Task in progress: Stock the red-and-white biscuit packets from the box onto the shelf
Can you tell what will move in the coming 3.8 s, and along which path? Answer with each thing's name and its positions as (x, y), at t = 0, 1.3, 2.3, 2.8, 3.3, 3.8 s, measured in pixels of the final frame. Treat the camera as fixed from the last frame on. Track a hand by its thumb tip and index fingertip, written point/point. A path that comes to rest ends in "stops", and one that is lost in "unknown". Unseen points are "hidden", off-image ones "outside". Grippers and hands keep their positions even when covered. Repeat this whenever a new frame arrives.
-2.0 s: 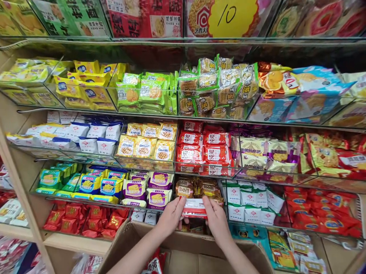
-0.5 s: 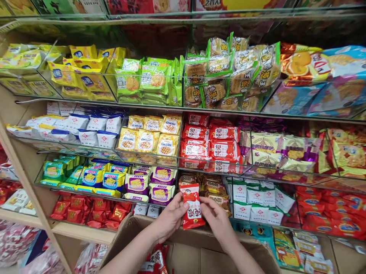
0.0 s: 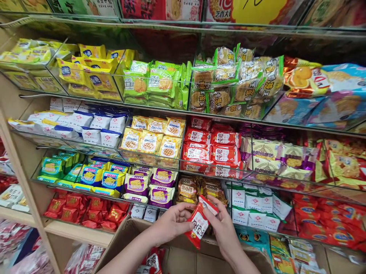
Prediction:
red-and-white biscuit packet: (200, 221) (234, 141) (220, 126) hidden hidden hidden
left hand: (196, 226)/(195, 208) (181, 210)/(181, 209) (183, 213)/(182, 213) stops
right hand: (205, 208)/(206, 198) (239, 152)/(248, 138) (228, 134)/(228, 135) (226, 133)/(226, 134) (220, 134)/(223, 135) (217, 135)/(222, 138)

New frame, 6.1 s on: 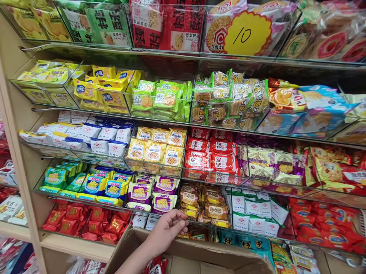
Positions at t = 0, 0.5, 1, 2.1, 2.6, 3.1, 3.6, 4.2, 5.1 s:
red-and-white biscuit packet: hidden hidden (185, 255) (190, 230) (195, 230) (199, 233) (239, 161) (225, 163) (224, 160)
left hand: (188, 221)/(187, 220) (187, 221)/(186, 220) (173, 206)/(186, 218) (190, 223)/(186, 199) (193, 237)/(188, 203) (194, 240)/(192, 211) (188, 222)/(189, 216) stops

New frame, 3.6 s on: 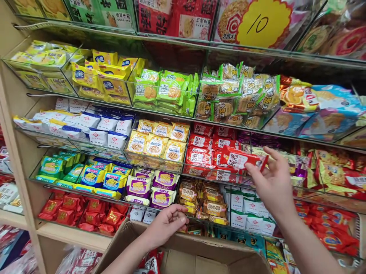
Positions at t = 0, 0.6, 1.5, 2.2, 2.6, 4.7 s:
red-and-white biscuit packet: (242, 160) (226, 161) (226, 158) (222, 144) (200, 155) hidden
left hand: (186, 218)/(187, 212) (187, 220)/(187, 215) (186, 219)/(187, 215) (186, 220)/(186, 216) (185, 220)/(186, 216) (180, 211)/(188, 219)
right hand: (247, 165)/(259, 151) (230, 163)/(231, 160) (237, 167)/(238, 168) (227, 145)/(225, 143) (204, 152)/(201, 150) unknown

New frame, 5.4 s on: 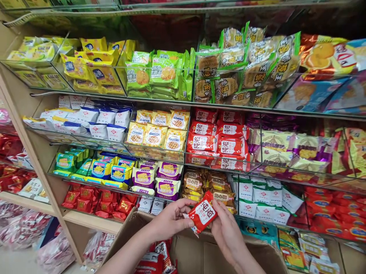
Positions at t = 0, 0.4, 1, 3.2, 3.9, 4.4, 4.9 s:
red-and-white biscuit packet: (203, 213) (199, 211) (236, 132) hidden hidden hidden hidden
left hand: (195, 224)/(197, 205) (196, 227)/(197, 202) (192, 214)/(193, 201) (192, 216)/(192, 209) (192, 213)/(192, 208) (194, 227)/(196, 216) (194, 217)/(196, 210)
right hand: (213, 199)/(210, 200) (205, 207)/(201, 203) (244, 140)/(249, 129) unknown

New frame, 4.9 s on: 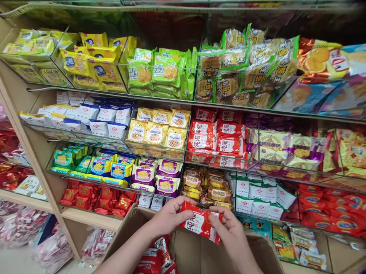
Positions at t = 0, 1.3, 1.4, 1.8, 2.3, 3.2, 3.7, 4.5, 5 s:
red-and-white biscuit packet: (200, 222) (232, 151) (232, 150) (232, 152) (234, 152) stops
red-and-white biscuit packet: hidden hidden hidden hidden hidden hidden hidden (192, 216) (203, 205)
left hand: (194, 213)/(196, 206) (194, 211)/(193, 208) (194, 212)/(194, 207) (194, 212)/(194, 208) (194, 212)/(194, 208) (192, 212)/(193, 209) (192, 212)/(194, 208) (191, 214)/(191, 202) (185, 196)/(191, 193)
right hand: (210, 216)/(209, 211) (244, 148)/(245, 147) (246, 148)/(246, 151) (248, 149)/(242, 149) (249, 150)/(245, 150) unknown

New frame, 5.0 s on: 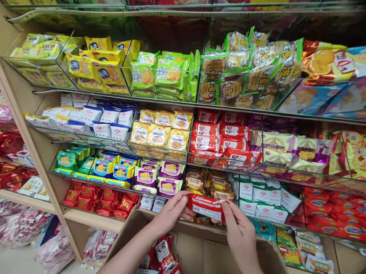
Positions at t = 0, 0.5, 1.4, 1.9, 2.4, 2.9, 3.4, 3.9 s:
red-and-white biscuit packet: (206, 208) (196, 211) (241, 126) (228, 121) (221, 118) (219, 119) hidden hidden
left hand: (189, 198)/(194, 196) (191, 208)/(190, 187) (190, 208)/(190, 204) (191, 212)/(190, 206) (190, 211)/(190, 206) (190, 210)/(190, 206) stops
right hand: (222, 207)/(216, 199) (203, 225)/(208, 204) (245, 136)/(259, 125) (233, 120)/(238, 119) (216, 120)/(220, 121) (215, 116)/(219, 120) (219, 133)/(216, 130) (193, 126)/(198, 123)

